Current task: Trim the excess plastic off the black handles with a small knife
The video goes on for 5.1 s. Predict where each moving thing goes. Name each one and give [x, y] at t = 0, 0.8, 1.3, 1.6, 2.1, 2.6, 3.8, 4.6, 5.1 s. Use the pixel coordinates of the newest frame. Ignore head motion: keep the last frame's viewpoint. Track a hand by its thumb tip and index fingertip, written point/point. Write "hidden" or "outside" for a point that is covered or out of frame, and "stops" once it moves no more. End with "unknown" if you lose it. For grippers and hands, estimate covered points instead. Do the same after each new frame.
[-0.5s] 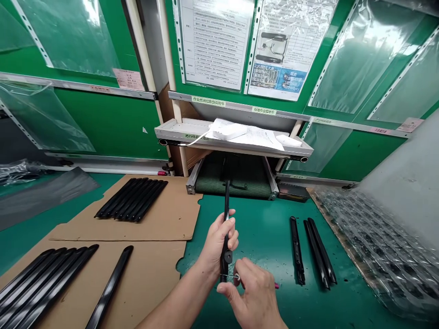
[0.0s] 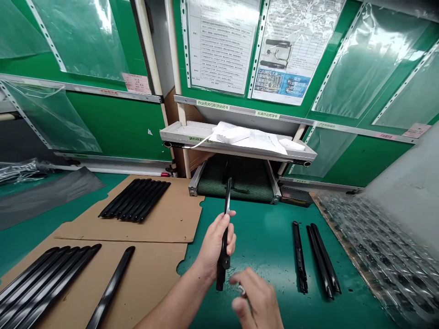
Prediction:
long black plastic handle: [224, 235] [226, 247] [184, 238] [199, 250] [175, 243] [207, 234] [209, 233] [217, 245] [223, 252]
small craft knife with pink grip: [244, 292] [271, 261] [258, 254] [251, 249] [290, 248] [236, 276] [233, 282] [239, 286] [248, 283]
left hand: [230, 215]/[236, 214] [226, 219]/[234, 228] [223, 232]/[223, 237] [224, 236]/[223, 240] [220, 234]/[217, 231] [206, 212]/[216, 229] [211, 210]/[221, 218] [216, 218]/[231, 231] [224, 219]/[235, 236]
right hand: [232, 289]/[231, 293] [255, 253]/[251, 252] [262, 232]/[255, 227] [248, 243]/[243, 242] [274, 236]/[274, 230] [229, 273]/[225, 273] [234, 275]/[221, 290] [227, 280]/[227, 275] [242, 283]/[238, 270]

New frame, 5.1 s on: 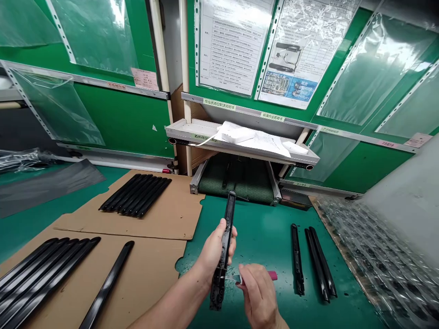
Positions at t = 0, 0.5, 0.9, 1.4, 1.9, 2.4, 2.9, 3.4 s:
long black plastic handle: [224, 250] [227, 243] [226, 239] [227, 250] [217, 240] [193, 242] [220, 248] [210, 229]
small craft knife with pink grip: [248, 282] [252, 271] [249, 275] [242, 280] [246, 277] [269, 244] [256, 254] [260, 261]
left hand: [226, 218]/[236, 235] [226, 215]/[238, 229] [231, 215]/[236, 225] [229, 217]/[237, 232] [225, 217]/[219, 236] [228, 236]/[225, 243] [235, 244]/[233, 248] [217, 221]/[222, 224]
right hand: [242, 282]/[238, 269] [249, 269]/[246, 271] [250, 276]/[239, 272] [234, 280]/[236, 291] [230, 272]/[228, 278] [273, 243]/[264, 253] [254, 246]/[252, 268] [255, 255]/[253, 274]

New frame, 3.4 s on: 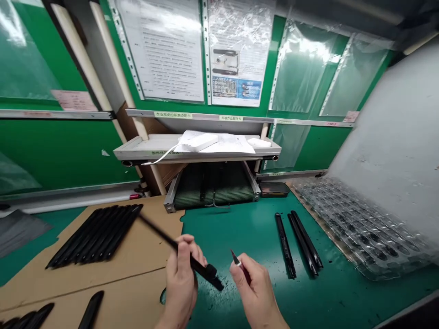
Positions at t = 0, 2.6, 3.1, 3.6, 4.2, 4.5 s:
long black plastic handle: [180, 251] hidden [210, 267] [207, 268] [216, 277] [217, 272]
small craft knife with pink grip: [239, 266] [255, 207] [241, 258] [240, 277] [241, 267] [242, 260]
right hand: [232, 262]/[235, 282] [257, 205]/[250, 216] [226, 283]/[232, 269] [220, 294]/[247, 290] [227, 266]/[242, 271] [220, 264]/[239, 269]

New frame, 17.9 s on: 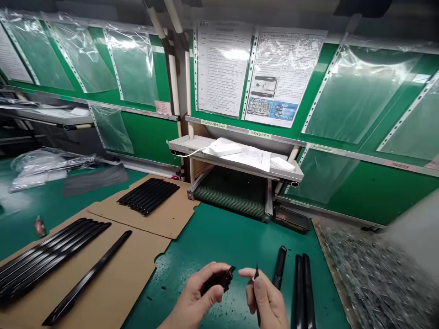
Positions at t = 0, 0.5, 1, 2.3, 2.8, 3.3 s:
small craft knife with pink grip: [257, 285] [255, 284] [256, 282] [262, 274] [253, 303] hidden
long black plastic handle: [218, 280] [231, 276] [233, 271] [231, 261] [240, 268] [219, 243]
left hand: [222, 281]/[231, 273] [228, 276]/[240, 273] [234, 273]/[242, 270] [235, 270]/[242, 259] [234, 243]/[241, 249] [226, 227]/[229, 230]
right hand: [255, 275]/[240, 272] [251, 279]/[241, 265] [253, 276]/[244, 264] [251, 264]/[247, 251] [233, 281]/[240, 262] unknown

